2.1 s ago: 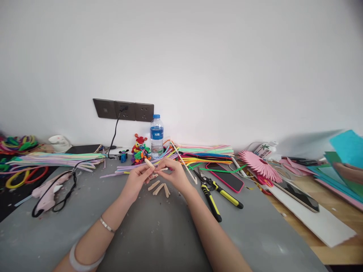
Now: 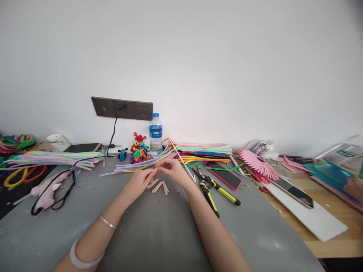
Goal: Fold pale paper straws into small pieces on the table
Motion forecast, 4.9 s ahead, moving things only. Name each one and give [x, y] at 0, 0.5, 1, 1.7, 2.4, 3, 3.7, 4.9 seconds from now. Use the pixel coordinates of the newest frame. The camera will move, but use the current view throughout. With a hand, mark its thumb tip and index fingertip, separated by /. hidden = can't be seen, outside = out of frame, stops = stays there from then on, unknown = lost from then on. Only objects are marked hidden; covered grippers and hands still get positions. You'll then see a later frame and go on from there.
short folded pale straw: [150, 175] [150, 175] [150, 175] hidden hidden [153, 174] [149, 167] [151, 166]
left hand: [156, 172]/[155, 183] [155, 168]/[153, 168] [153, 169]/[154, 171] [155, 176]/[153, 180] [151, 179]/[150, 180] [150, 176]/[150, 177] [154, 167]/[153, 166] [153, 167]/[154, 165]
right hand: [156, 169]/[156, 167] [159, 166]/[158, 169] [156, 171]/[155, 173] [160, 172]/[160, 170] [155, 178]/[155, 179] [159, 166]/[158, 172] [154, 167]/[154, 170] [153, 167]/[154, 166]

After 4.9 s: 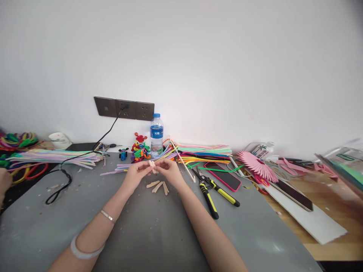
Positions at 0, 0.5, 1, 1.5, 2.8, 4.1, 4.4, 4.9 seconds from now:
short folded pale straw: [153, 165] [154, 166] [154, 166] [154, 168] [153, 179] stops
short folded pale straw: [151, 166] [152, 167] [152, 167] [152, 169] [152, 181] stops
short folded pale straw: [157, 187] [157, 187] [157, 187] [157, 187] [157, 187] [163, 173] [161, 182] [162, 183]
bunch of lavender and pastel craft stems: [129, 167] [129, 167] [129, 167] [129, 167] [129, 167] [129, 167] [129, 167] [144, 163]
left hand: [154, 167]/[155, 165] [154, 168]/[156, 167] [155, 168]/[153, 167] [155, 168]/[154, 168] [155, 172]/[156, 176] [154, 183]/[157, 171] [139, 159]/[140, 156] [134, 169]/[137, 163]
right hand: [153, 167]/[154, 166] [155, 167]/[154, 167] [154, 168]/[153, 166] [153, 169]/[155, 168] [167, 160]/[162, 158] [169, 174]/[169, 174] [167, 180]/[165, 179] [190, 147]/[188, 146]

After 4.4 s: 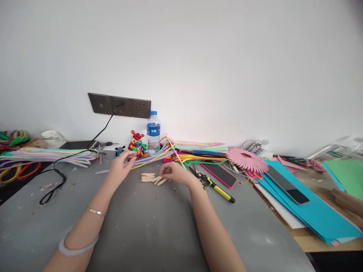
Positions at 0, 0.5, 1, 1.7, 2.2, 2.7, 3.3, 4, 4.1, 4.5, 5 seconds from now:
long pale straw: [178, 156] [178, 156] [178, 156] [178, 156] [178, 156] [178, 156] [178, 156] [178, 156] [183, 165] [181, 140] [157, 148]
bunch of lavender and pastel craft stems: [141, 161] [140, 161] [140, 158] [145, 160] [145, 161] [144, 160] [145, 160] [126, 166] stops
left hand: [135, 157]/[137, 155] [131, 168]/[134, 162] [128, 157]/[127, 164] [143, 163]/[145, 160] [143, 162]/[145, 160] [142, 162]/[144, 160] [141, 160]/[143, 155] [173, 164]/[178, 163] [181, 174]/[185, 171] [172, 150]/[176, 149] [156, 162]/[160, 160]
right hand: [164, 178]/[162, 178] [187, 145]/[185, 144] [201, 144]/[201, 142] [185, 164]/[181, 151] [190, 154]/[183, 152] [184, 150]/[181, 149] [192, 144]/[188, 147] [194, 149]/[192, 146] [193, 150]/[191, 145] [194, 142]/[189, 147] [163, 146]/[157, 152]

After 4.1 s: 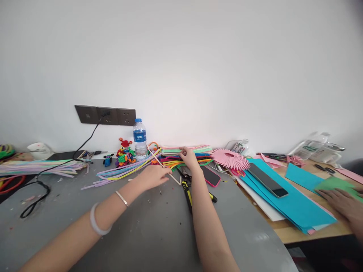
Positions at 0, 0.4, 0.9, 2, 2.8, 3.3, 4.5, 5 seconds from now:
long pale straw: [164, 167] [152, 144] [138, 153] [151, 155] [142, 162] [142, 161] [145, 160] [146, 158]
left hand: [167, 177]/[171, 174] [152, 154]/[156, 153] [141, 167]/[145, 165] [141, 171]/[144, 169] [137, 166]/[139, 167] [137, 166]/[140, 168] [140, 167]/[141, 169] [145, 174]/[144, 179]
right hand: [179, 153]/[178, 149] [177, 145]/[174, 151] [145, 151]/[141, 157] [149, 157]/[151, 161] [146, 159]/[147, 161] [142, 164]/[142, 163] [145, 161]/[146, 162] [142, 171]/[143, 173]

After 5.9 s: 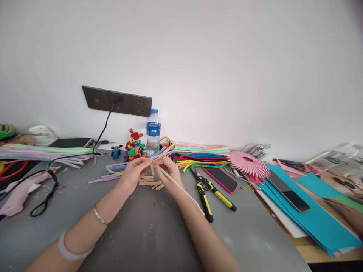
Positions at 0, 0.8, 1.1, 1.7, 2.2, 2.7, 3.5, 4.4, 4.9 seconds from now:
long pale straw: [173, 181] [175, 166] [174, 158] [165, 159] [162, 157] [171, 163] [171, 164] [167, 159] [162, 167]
left hand: [153, 160]/[151, 165] [154, 165]/[154, 166] [155, 162]/[153, 164] [161, 175]/[157, 179] [160, 175]/[157, 179] [156, 165]/[150, 171] [155, 160]/[153, 161] [155, 161]/[157, 166] [160, 175]/[161, 183]
right hand: [155, 166]/[154, 168] [157, 164]/[159, 167] [164, 159]/[164, 163] [156, 170]/[157, 174] [156, 171]/[158, 174] [159, 162]/[159, 165] [158, 161]/[157, 163] [162, 161]/[159, 166] [159, 172]/[157, 180]

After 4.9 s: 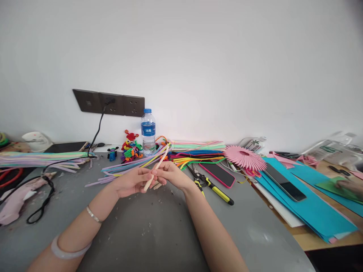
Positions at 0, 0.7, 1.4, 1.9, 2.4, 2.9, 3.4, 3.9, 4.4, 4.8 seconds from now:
long pale straw: [157, 166] [157, 163] [150, 165] [151, 158] [153, 161] [154, 162] [154, 171] [153, 173] [150, 169] [147, 165]
left hand: [155, 174]/[157, 182] [157, 174]/[146, 178] [145, 158]/[144, 163] [144, 158]/[141, 163] [150, 163]/[149, 163] [150, 166]/[151, 166] [155, 169]/[155, 175] [156, 170]/[153, 175] [150, 162]/[151, 165] [148, 160]/[148, 159]
right hand: [153, 172]/[152, 180] [153, 167]/[153, 168] [150, 166]/[147, 167] [144, 171]/[147, 168] [153, 163]/[157, 162] [157, 161]/[157, 160] [156, 167]/[156, 169] [154, 164]/[154, 168] [154, 166]/[150, 167] [152, 168]/[147, 171]

